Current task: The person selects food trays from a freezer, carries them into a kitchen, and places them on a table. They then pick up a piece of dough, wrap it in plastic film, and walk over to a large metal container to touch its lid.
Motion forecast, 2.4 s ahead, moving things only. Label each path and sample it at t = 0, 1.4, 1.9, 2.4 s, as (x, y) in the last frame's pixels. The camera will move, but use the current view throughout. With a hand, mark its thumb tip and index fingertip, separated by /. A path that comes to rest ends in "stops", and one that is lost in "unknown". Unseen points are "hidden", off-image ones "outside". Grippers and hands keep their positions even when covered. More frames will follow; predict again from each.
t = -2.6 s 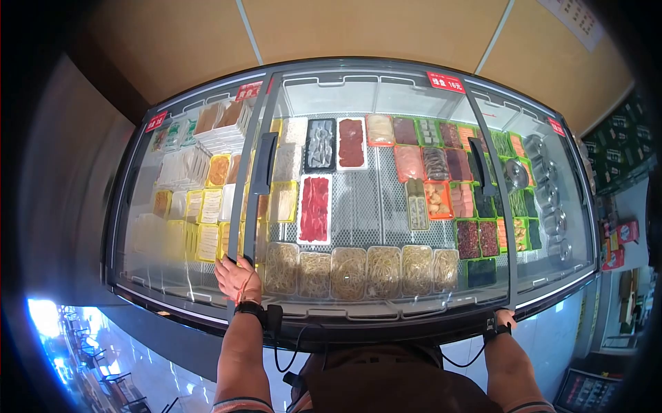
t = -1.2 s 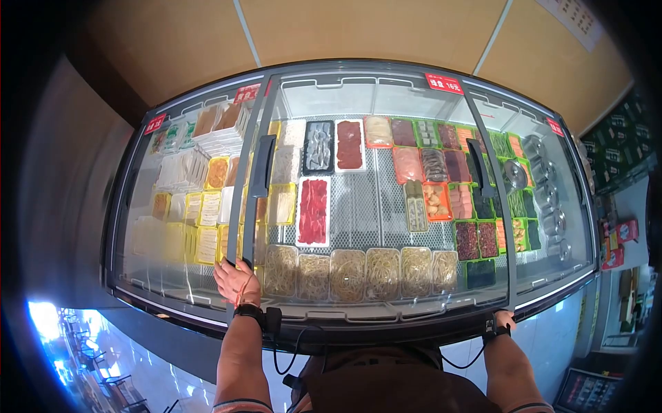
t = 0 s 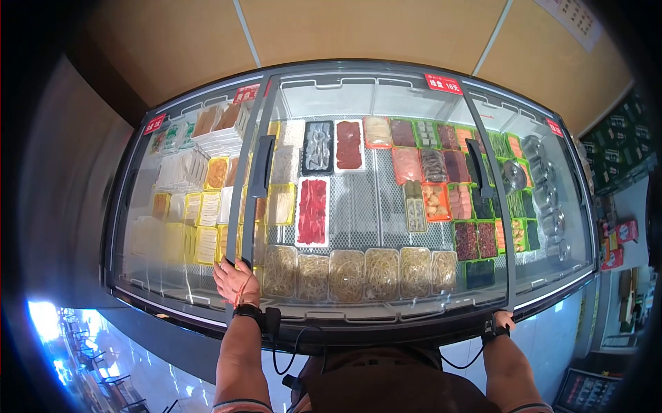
right hand: (511, 312)/(506, 322) (511, 313)/(504, 321) (510, 311)/(503, 320) (502, 332)/(496, 329)

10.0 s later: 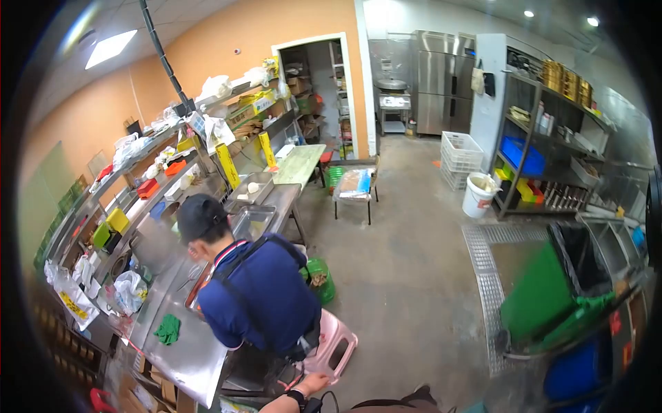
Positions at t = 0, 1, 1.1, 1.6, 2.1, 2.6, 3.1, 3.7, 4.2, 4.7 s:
white steamed bun: (253, 187) (253, 187) (253, 187) (253, 187) (253, 187) (253, 187) (251, 186) (250, 176) (258, 152) (260, 151)

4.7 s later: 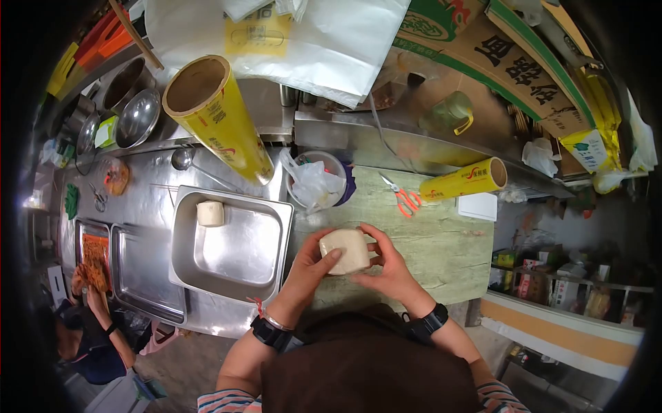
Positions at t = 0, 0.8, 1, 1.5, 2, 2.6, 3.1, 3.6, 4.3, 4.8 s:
white steamed bun: (344, 251) (360, 263) (364, 267) (367, 275) (366, 274) (320, 246) (222, 236) (205, 215) (496, 287) (496, 287)
deep stainless steel pan: (231, 246) (231, 246) (231, 246) (231, 246) (231, 246) (231, 246) (231, 246) (231, 246) (231, 247) (279, 265)
left hand: (340, 251)/(336, 232) (354, 283)/(346, 244) (355, 286)/(350, 252) (360, 285)/(354, 264) (346, 279)/(350, 266) (271, 342)/(280, 286) (163, 410)/outside (123, 354)/(129, 371) outside/(264, 409) (302, 368)/(306, 338)
right hand: (354, 268)/(362, 233) (359, 285)/(364, 239) (363, 288)/(365, 245) (363, 288)/(368, 258) (374, 272)/(365, 260) (328, 240)/(320, 231) (238, 244)/(242, 226) (229, 236)/(225, 227) (273, 269)/(280, 277) (339, 289)/(340, 289)

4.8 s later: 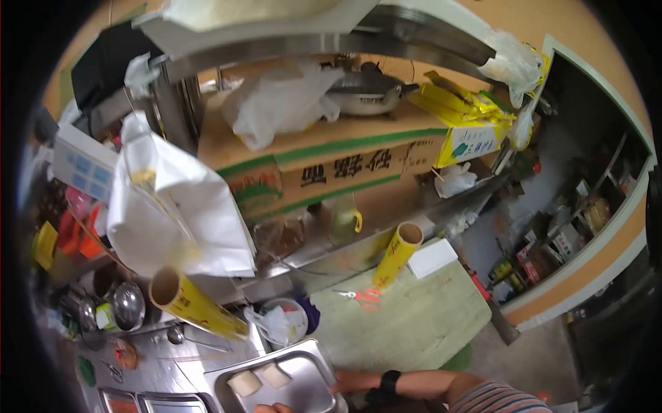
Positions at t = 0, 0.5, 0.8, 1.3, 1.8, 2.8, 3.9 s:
deep stainless steel pan: (277, 390) (328, 362) (361, 339) (392, 346) (372, 332) (358, 333) (358, 333)
large yellow cling film roll: (197, 306) (197, 306) (197, 306) (197, 306) (197, 306) (197, 306) (204, 324)

